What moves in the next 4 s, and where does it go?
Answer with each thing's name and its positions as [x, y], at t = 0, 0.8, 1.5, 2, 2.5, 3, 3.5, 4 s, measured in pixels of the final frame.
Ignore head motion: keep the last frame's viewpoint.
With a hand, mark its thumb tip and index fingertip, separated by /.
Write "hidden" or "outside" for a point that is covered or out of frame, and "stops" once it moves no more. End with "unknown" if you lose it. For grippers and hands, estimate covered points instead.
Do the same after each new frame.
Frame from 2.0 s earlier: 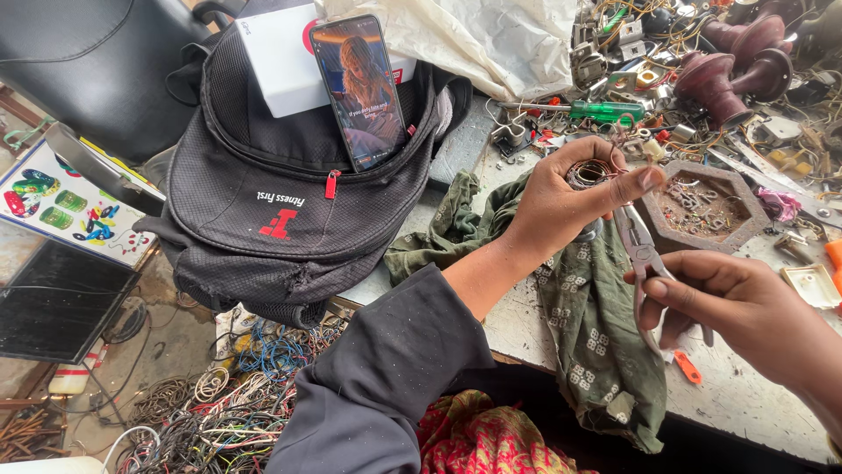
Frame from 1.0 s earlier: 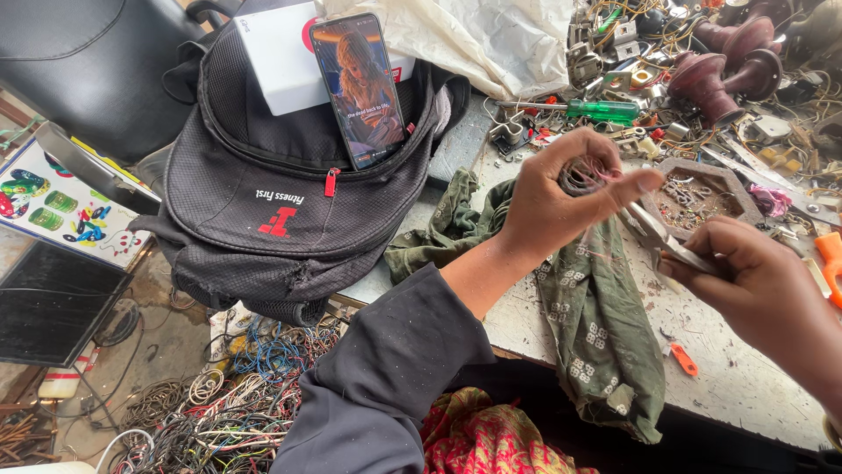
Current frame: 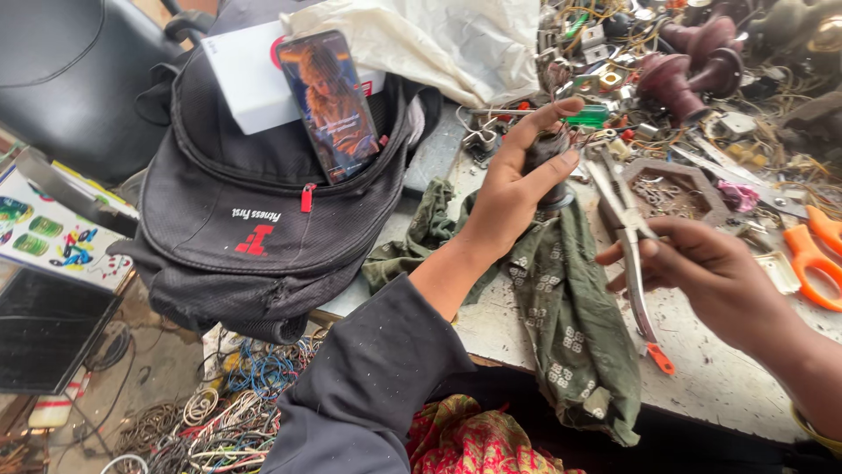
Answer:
metal pliers: [629, 226] [618, 219] [638, 216] [664, 205] [659, 205] [654, 220] [636, 238] [674, 223]
copper-wound motor armature: [549, 165] [567, 187] [584, 194] [599, 197] [585, 186] [586, 200] [551, 151] [604, 185]
left hand: [569, 161]/[572, 112] [592, 197]/[603, 123] [617, 218]/[646, 163] [634, 229]/[600, 162] [600, 181]/[623, 160] [590, 176]/[623, 163] [577, 165]/[557, 123] [634, 216]/[624, 150]
right hand: [652, 247]/[621, 235] [642, 243]/[623, 233] [621, 266]/[649, 224] [664, 229]/[677, 208] [664, 241]/[637, 261] [652, 253]/[616, 244] [635, 251]/[603, 230] [661, 243]/[656, 227]

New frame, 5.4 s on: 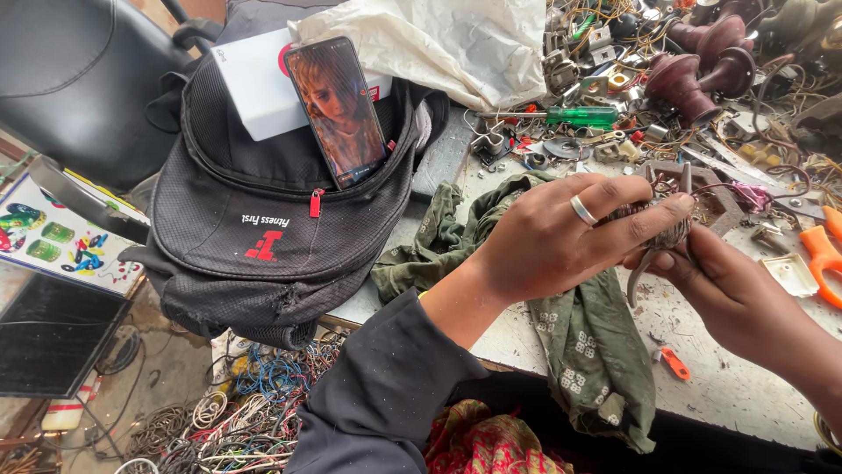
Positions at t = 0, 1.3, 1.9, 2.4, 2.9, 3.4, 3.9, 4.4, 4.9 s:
metal pliers: [668, 232] [641, 224] [619, 229] [620, 237] [633, 232] [640, 223] stops
copper-wound motor armature: [634, 215] [578, 183] [580, 185] [585, 190] [572, 178] stops
left hand: [649, 242]/[685, 204] [599, 170]/[596, 160] [610, 177]/[605, 165] [605, 169]/[612, 166] [576, 154]/[585, 149] [603, 168]/[595, 149] stops
right hand: [666, 259]/[651, 249] [659, 292]/[635, 230] [657, 261]/[638, 249] [622, 296]/[645, 254] [617, 308]/[651, 260] [634, 295]/[655, 249] stops

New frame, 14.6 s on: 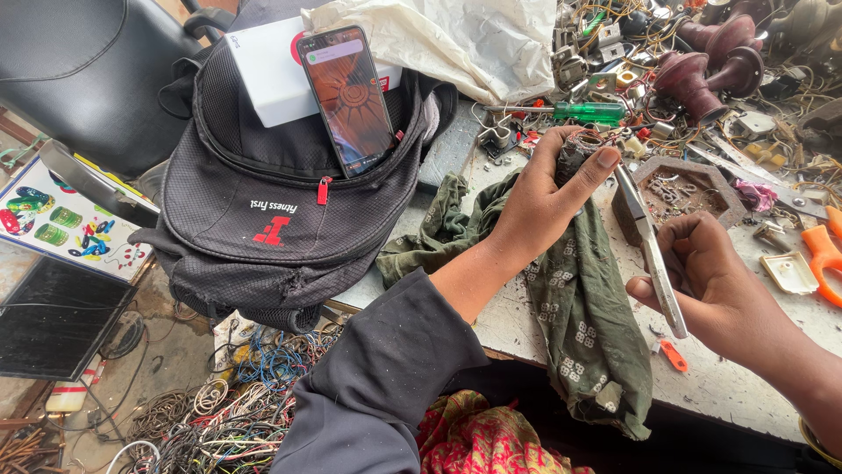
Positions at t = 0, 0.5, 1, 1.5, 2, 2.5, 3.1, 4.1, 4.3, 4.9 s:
metal pliers: [639, 219] [639, 219] [634, 226] [651, 220] [645, 214] [661, 218] [676, 212] [667, 219] [664, 221] [665, 209]
copper-wound motor armature: [576, 163] [575, 164] [575, 163] [576, 157] [592, 168] [615, 192] [625, 192] [597, 183] [598, 190] [548, 155]
left hand: [609, 158]/[595, 142] [608, 159]/[595, 141] [606, 160]/[592, 138] [609, 166]/[581, 129] [629, 195]/[605, 142] [636, 221]/[631, 162] [642, 224]/[639, 164] [624, 189]/[617, 175] [637, 197]/[622, 175] [570, 137]/[555, 131]
right hand: [636, 288]/[657, 242] [635, 289]/[656, 243] [630, 294]/[649, 247] [646, 287]/[658, 243] [678, 274]/[670, 243] [633, 296]/[683, 235] [672, 263]/[704, 206] [672, 260]/[680, 224] [673, 247]/[669, 213] [681, 231]/[676, 217]

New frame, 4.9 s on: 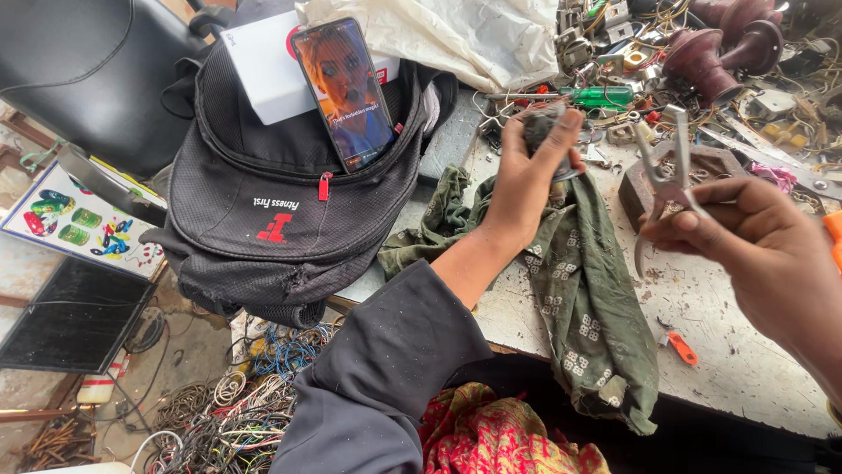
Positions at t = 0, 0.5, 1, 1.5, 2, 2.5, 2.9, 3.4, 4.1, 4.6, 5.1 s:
metal pliers: [672, 195] [626, 219] [611, 195] [622, 211] [633, 215] [655, 213] [656, 205] [666, 204] [662, 209] [692, 204] [695, 215]
copper-wound motor armature: [550, 142] [581, 163] [559, 159] [571, 160] [582, 164] [582, 156] [589, 162] [603, 174] [614, 196] [626, 198] [627, 197]
left hand: [570, 122]/[557, 117] [616, 167]/[601, 143] [586, 148]/[576, 135] [605, 154]/[591, 129] [617, 166]/[606, 144] [625, 174]/[599, 141] [637, 185]/[592, 141] [641, 206]/[612, 146] [638, 236]/[625, 160] [639, 228]/[617, 167] [657, 242]/[623, 184]
right hand: [689, 217]/[685, 202] [634, 261]/[641, 219] [643, 257]/[653, 195] [639, 274]/[637, 186] [648, 258]/[650, 211] [666, 242]/[650, 244] [662, 250]/[651, 244] [671, 233]/[650, 244] [671, 258]/[649, 242] [673, 227]/[681, 209] [678, 239]/[662, 249]

